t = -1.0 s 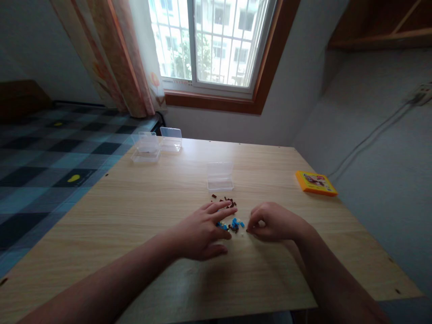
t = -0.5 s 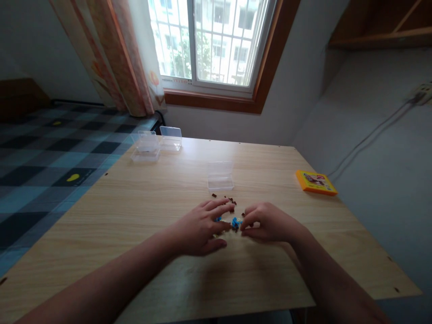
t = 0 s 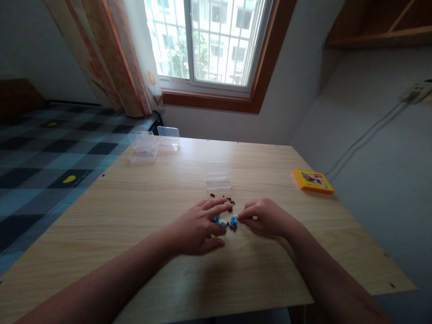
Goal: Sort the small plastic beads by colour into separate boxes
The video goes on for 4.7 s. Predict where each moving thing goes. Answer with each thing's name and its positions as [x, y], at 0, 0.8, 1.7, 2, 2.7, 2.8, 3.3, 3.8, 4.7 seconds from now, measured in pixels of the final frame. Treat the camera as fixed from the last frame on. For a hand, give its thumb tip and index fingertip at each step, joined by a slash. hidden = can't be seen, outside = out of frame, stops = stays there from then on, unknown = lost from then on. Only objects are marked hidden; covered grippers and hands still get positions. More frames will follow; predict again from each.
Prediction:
pile of mixed blue and yellow beads: [221, 222] [216, 225] [213, 227] stops
left hand: [224, 244]/[224, 236] [223, 241]/[229, 230] [216, 216]/[220, 211] [215, 215]/[219, 211] [215, 216]/[219, 213] [215, 217]/[219, 214] [213, 214]/[216, 212] [211, 210]/[214, 210] [210, 210]/[212, 211]
right hand: [242, 221]/[238, 225] [238, 224]/[234, 228] [232, 230]/[227, 230] [232, 234]/[226, 234] [236, 228]/[233, 229] [236, 229]/[232, 228] [240, 231]/[234, 231] [237, 242]/[230, 234] [239, 241]/[236, 240]

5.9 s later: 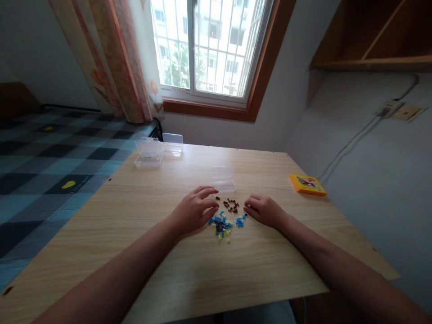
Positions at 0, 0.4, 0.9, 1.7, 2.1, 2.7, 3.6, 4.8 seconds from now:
left hand: [217, 207]/[218, 210] [214, 204]/[216, 208] [208, 196]/[200, 207] [208, 197]/[200, 207] [210, 204]/[201, 213] [209, 218]/[216, 221] [216, 211]/[218, 215] [215, 227]/[223, 229]
right hand: [246, 208]/[247, 210] [252, 196]/[246, 194] [246, 214]/[243, 200] [240, 209]/[239, 195] [246, 210]/[239, 200] [240, 216]/[232, 209] [233, 228]/[225, 228] [233, 224]/[227, 228]

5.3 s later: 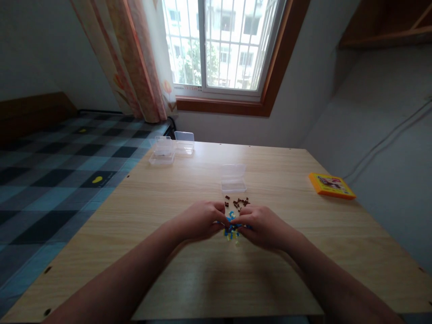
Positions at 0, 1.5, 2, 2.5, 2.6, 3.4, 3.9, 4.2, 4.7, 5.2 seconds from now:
left hand: [224, 227]/[230, 231] [217, 204]/[222, 205] [221, 206]/[224, 208] [226, 207]/[233, 210] [221, 208]/[228, 211] [228, 233]/[233, 235] [232, 233]/[234, 237] [226, 210]/[227, 213] [230, 210]/[233, 213] [229, 233]/[238, 238]
right hand: [239, 229]/[231, 229] [248, 204]/[243, 204] [255, 212]/[256, 211] [248, 207]/[250, 207] [253, 206]/[253, 206] [242, 232]/[239, 238] [244, 230]/[243, 235] [246, 218]/[245, 223] [243, 213]/[240, 215] [252, 234]/[240, 242]

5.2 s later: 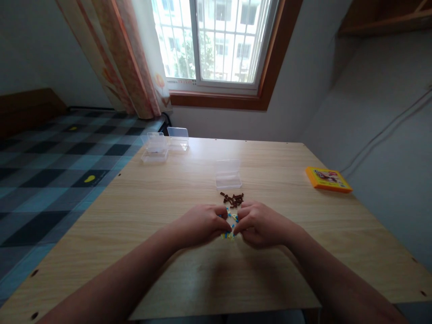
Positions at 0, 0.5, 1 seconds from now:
right hand: [246, 231]/[234, 240] [238, 229]/[230, 236] [231, 225]/[232, 231]

